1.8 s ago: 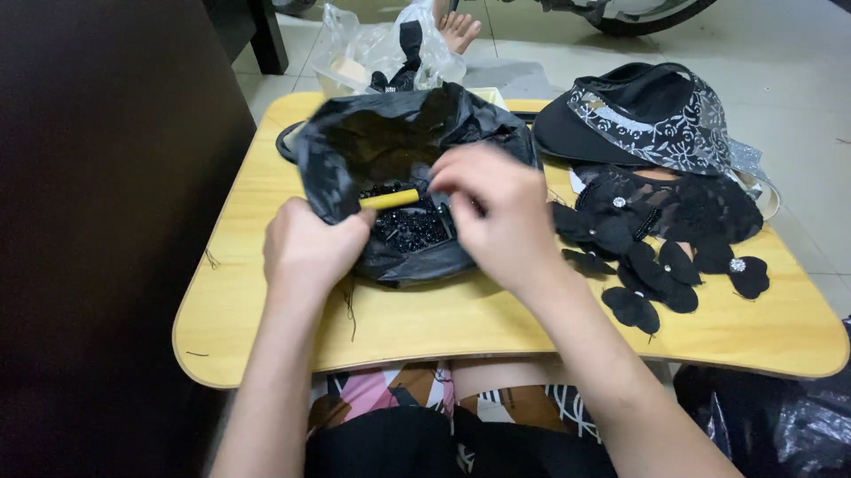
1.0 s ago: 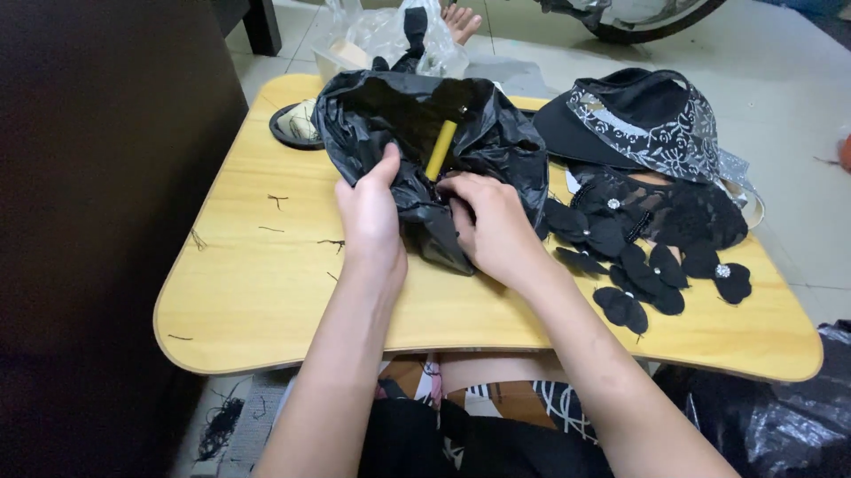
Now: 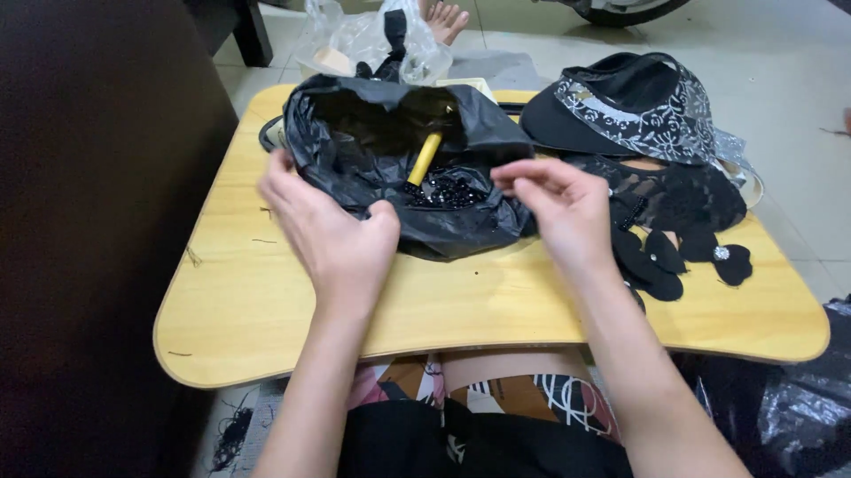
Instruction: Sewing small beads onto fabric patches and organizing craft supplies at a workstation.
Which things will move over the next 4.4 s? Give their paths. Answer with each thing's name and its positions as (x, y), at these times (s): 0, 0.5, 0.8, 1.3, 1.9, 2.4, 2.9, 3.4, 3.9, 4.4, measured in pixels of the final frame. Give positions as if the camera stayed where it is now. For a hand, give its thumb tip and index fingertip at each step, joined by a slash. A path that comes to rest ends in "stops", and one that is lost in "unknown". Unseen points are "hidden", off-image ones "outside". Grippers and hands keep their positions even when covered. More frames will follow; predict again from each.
black plastic bag of beads: (406, 166) (409, 162) (408, 160) (408, 162) (396, 152) (394, 151) (387, 160) (392, 160) (395, 162) (400, 155)
left hand: (366, 214)/(280, 147) (481, 269)/(464, 264) (480, 259)/(464, 261) (453, 206)/(448, 203) (465, 196)/(456, 204) (456, 211)/(450, 221) (433, 204)/(431, 203) (429, 201)/(423, 195) (451, 212)/(451, 194) (439, 217)/(441, 204)
right hand: (513, 184)/(502, 165) (499, 232)/(500, 218) (499, 229)/(493, 219) (525, 211)/(535, 208) (509, 216)/(491, 187) (513, 172)/(502, 181) (481, 163)/(463, 166) (550, 159)/(535, 143) (639, 191)/(621, 181) (614, 189)/(590, 188)

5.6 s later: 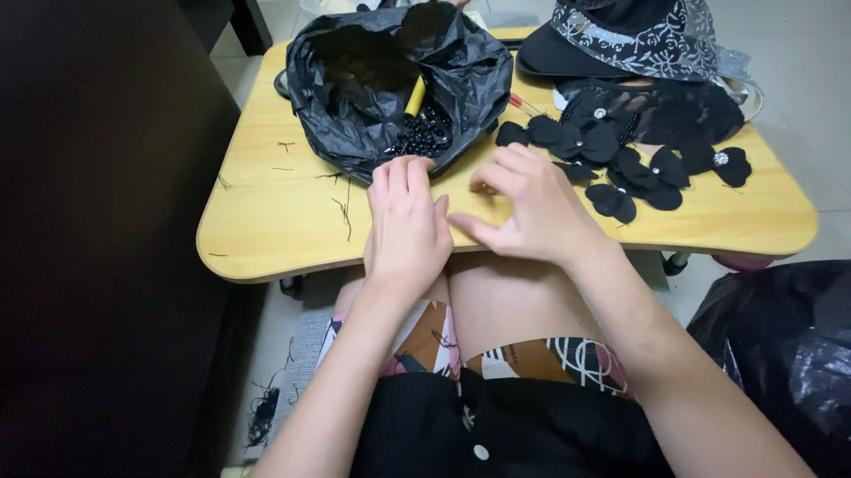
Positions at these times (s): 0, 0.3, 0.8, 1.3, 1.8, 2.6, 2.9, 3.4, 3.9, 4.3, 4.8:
black plastic bag of beads: (396, 90) (398, 90) (402, 77) (385, 71) (389, 71) (394, 87) (397, 87) (399, 85) stops
black beaded bow with round rhinestone: (600, 114) (600, 114) (600, 114) (600, 114) (600, 114) (600, 114) (600, 114) (600, 109) (599, 104) (556, 114) (495, 130)
black fabric flower patch: (528, 133) (528, 133) (528, 133) (528, 133) hidden hidden hidden (522, 139) (579, 128) (558, 115) (480, 150)
red-capped seam ripper: (524, 105) (524, 105) (524, 105) (524, 105) (524, 105) (524, 105) (524, 105) (524, 105) (524, 105) (528, 103) (484, 100)
left hand: (443, 205)/(431, 171) (424, 207)/(431, 174) (477, 176)/(461, 129) (416, 64)/(423, 72) (430, 75)/(436, 86) (473, 157)/(479, 153) (473, 157)/(487, 153) (472, 128)/(463, 133) (433, 112)/(440, 137) stops
right hand: (457, 215)/(478, 194) (451, 262)/(452, 192) (497, 275)/(455, 199) (518, 180)/(514, 146) (473, 134)/(482, 128) (469, 94)/(477, 94) (477, 94)/(454, 91) (509, 160)/(516, 132) (644, 82)/(627, 76) (528, 128)/(550, 90) (498, 162)/(475, 161)

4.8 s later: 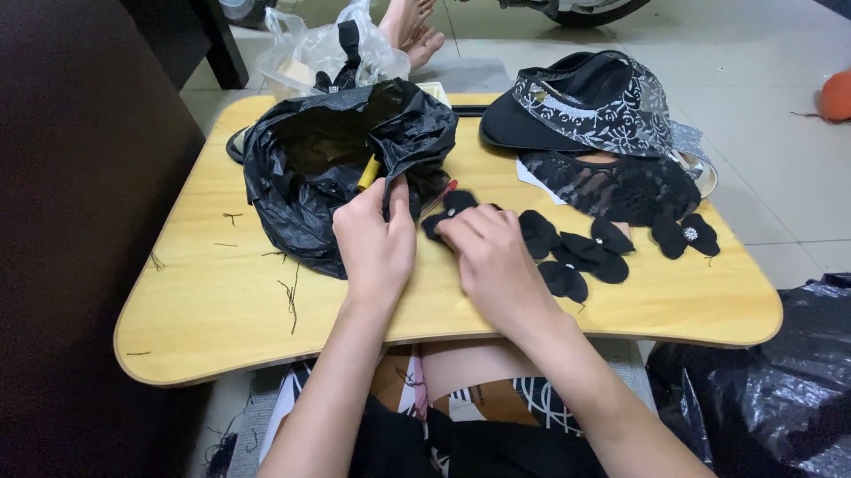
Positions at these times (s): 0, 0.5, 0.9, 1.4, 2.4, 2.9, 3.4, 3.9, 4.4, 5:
black plastic bag of beads: (346, 170) (346, 170) (340, 170) (340, 169) (397, 179) (395, 188) stops
clear plastic container: (328, 76) (328, 76) (328, 76) (328, 76) (328, 76) (344, 93) (343, 95) (331, 126) (316, 150) (310, 169)
clear plastic bag with white labels: (368, 45) (368, 45) (368, 45) (368, 45) (368, 45) (368, 45) (383, 71) (374, 80) (352, 97) (335, 105)
crumpled clear bag with tan card: (295, 58) (295, 58) (295, 58) (295, 58) (295, 58) (295, 58) (315, 70) (303, 115) (290, 148) (280, 166)
black ribbon bow: (348, 46) (348, 46) (348, 46) (348, 46) (348, 46) (348, 46) (369, 74) (381, 92) (364, 110) (348, 101)
black lace bow with rhinestone band: hidden hidden hidden hidden (337, 82) (337, 82) (358, 105) hidden hidden hidden
black beaded bow with round rhinestone: (455, 212) (461, 257) (465, 251) (465, 251) hidden hidden hidden hidden hidden hidden
black fabric flower patch: (441, 226) (427, 252) (427, 252) (427, 252) (427, 252) hidden hidden hidden hidden hidden
left hand: (395, 181)/(399, 213) (386, 179)/(399, 181) (379, 180)/(394, 178) (392, 176)/(399, 170) (374, 147)/(357, 158) (330, 116)/(338, 83) (352, 131)/(361, 143) (395, 157)/(400, 163) (389, 174)/(395, 165) (391, 117)/(378, 112)
right hand: (461, 240)/(437, 238) (447, 238)/(445, 230) (484, 237)/(502, 193) (510, 186)/(475, 143) (516, 156)/(493, 135) (399, 171)/(399, 184) (410, 127)/(426, 108) (462, 130)/(460, 120) (458, 150)/(463, 142) (442, 146)/(446, 129)

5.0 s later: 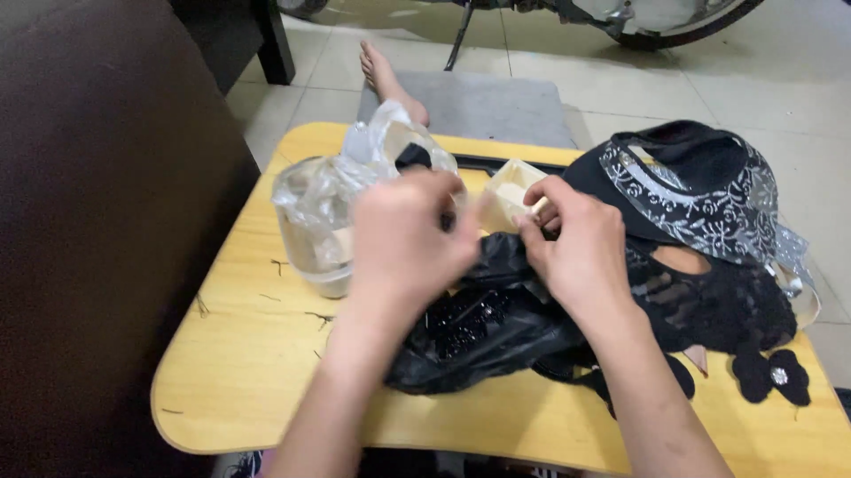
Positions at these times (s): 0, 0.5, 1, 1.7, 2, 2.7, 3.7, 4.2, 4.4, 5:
black plastic bag of beads: (479, 316) (479, 316) (479, 316) (479, 316) (490, 316) (513, 292) (495, 284) stops
clear plastic container: (348, 226) (348, 226) (348, 226) (348, 226) (372, 218) (366, 234) (366, 234) (365, 226) (375, 225) (375, 225)
silver pearl-studded bow: (362, 141) (362, 141) (362, 141) (362, 141) (362, 141) (362, 141) (365, 150) (204, 95) (158, 173) (243, 258)
clear plastic bag with white labels: (403, 139) (403, 139) (403, 139) (403, 139) (403, 139) (403, 139) (403, 139) (410, 174) (406, 179) (441, 171)
crumpled clear bag with tan card: (322, 212) (322, 212) (322, 212) (322, 212) (320, 209) (346, 218) stops
black ribbon bow: (414, 158) (414, 158) (414, 158) (414, 158) (414, 158) (414, 158) (414, 158) (434, 175) (432, 178) (468, 181)
black lace bow with rhinestone band: hidden (440, 216) (440, 216) (440, 216) (440, 216) (440, 216) (440, 216) (452, 207) (457, 203) (473, 191)
left hand: (476, 205)/(461, 194) (343, 119)/(345, 109) (355, 130)/(353, 122) (343, 85)/(344, 94) (418, 204)/(404, 205) (510, 254)/(499, 256) (375, 162)/(355, 149) (194, 77)/(155, 86) (180, 177)/(131, 161) (368, 204)/(339, 159)
right hand: (517, 224)/(527, 209) (496, 188)/(494, 185) (496, 188)/(492, 183) (518, 211)/(514, 213) (497, 311)/(504, 284) (506, 305)/(508, 250) (407, 190)/(420, 146) (414, 197)/(435, 169) (420, 197)/(438, 170) (482, 195)/(482, 198)

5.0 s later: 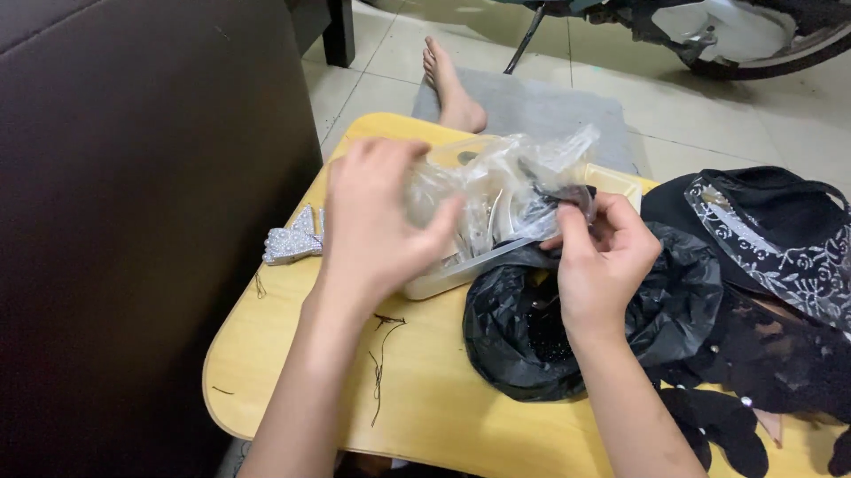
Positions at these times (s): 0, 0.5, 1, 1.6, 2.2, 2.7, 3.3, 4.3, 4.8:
clear plastic container: (459, 232) (459, 232) (459, 232) (459, 232) (459, 232) (476, 218) (504, 191) stops
clear plastic bag with white labels: (539, 179) (568, 177) (606, 175) (585, 177) (566, 119) stops
crumpled clear bag with tan card: (445, 206) (439, 201) (438, 207) (437, 191) (434, 193) (463, 174) (487, 120) stops
black ribbon bow: (556, 193) (581, 180) (605, 175) (591, 172) (566, 148) stops
black lace bow with rhinestone band: (580, 206) (616, 197) (656, 195) (647, 193) (570, 206) (570, 206) (570, 206) (526, 181) (515, 178)
left hand: (453, 204)/(430, 153) (413, 198)/(407, 177) (406, 204)/(411, 175) (418, 175)/(404, 134) (412, 195)/(388, 141) (442, 172)/(432, 136) (466, 142)/(462, 89) (486, 162)/(483, 161) (476, 155)/(475, 158)
right hand: (566, 209)/(567, 212) (604, 206)/(604, 217) (633, 208)/(638, 231) (617, 200)/(617, 212) (552, 207)/(561, 202) (555, 212)/(567, 187) (553, 217)/(556, 194) (550, 227)/(560, 189) (552, 227)/(561, 191)

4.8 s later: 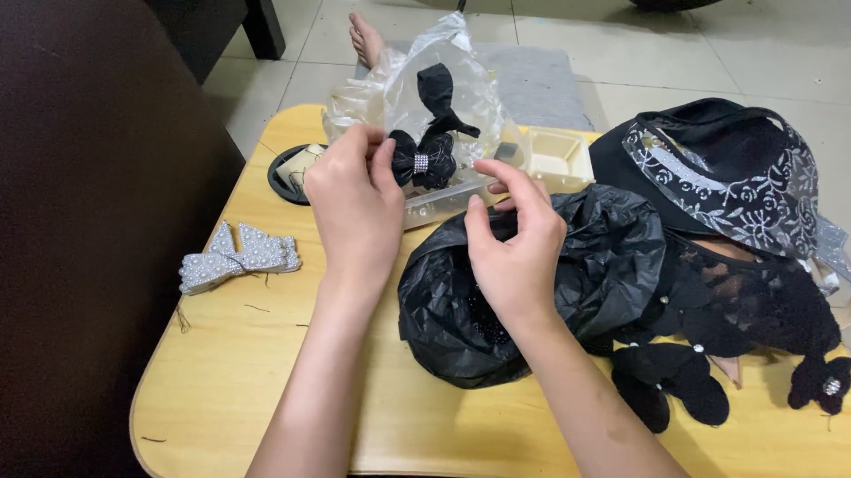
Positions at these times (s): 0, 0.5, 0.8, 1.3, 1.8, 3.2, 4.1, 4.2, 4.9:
clear plastic bag with white labels: (445, 86) (445, 86) (445, 86) (445, 86) (445, 86) (452, 101) (219, 164) (217, 222) (243, 225)
black ribbon bow: (441, 101) (441, 101) (470, 142) (418, 121) (392, 131) (276, 197) hidden hidden hidden
black lace bow with rhinestone band: (420, 161) (449, 174) (449, 174) (449, 174) (444, 183) (302, 233) hidden hidden hidden
left hand: (386, 140)/(386, 143) (415, 165)/(446, 156) (479, 162)/(454, 115) (412, 123)/(415, 123) (369, 123)/(382, 133) (427, 172)/(406, 113) (151, 125)/(152, 179) (159, 190)/(178, 186) (229, 268)/(214, 243)
right hand: (479, 204)/(479, 165) (474, 204)/(476, 162) (475, 203)/(481, 165) (473, 204)/(480, 167) (463, 188)/(461, 172) (451, 175)/(470, 138) (312, 197)/(293, 147) (293, 216)/(295, 226) (299, 257)/(314, 158)

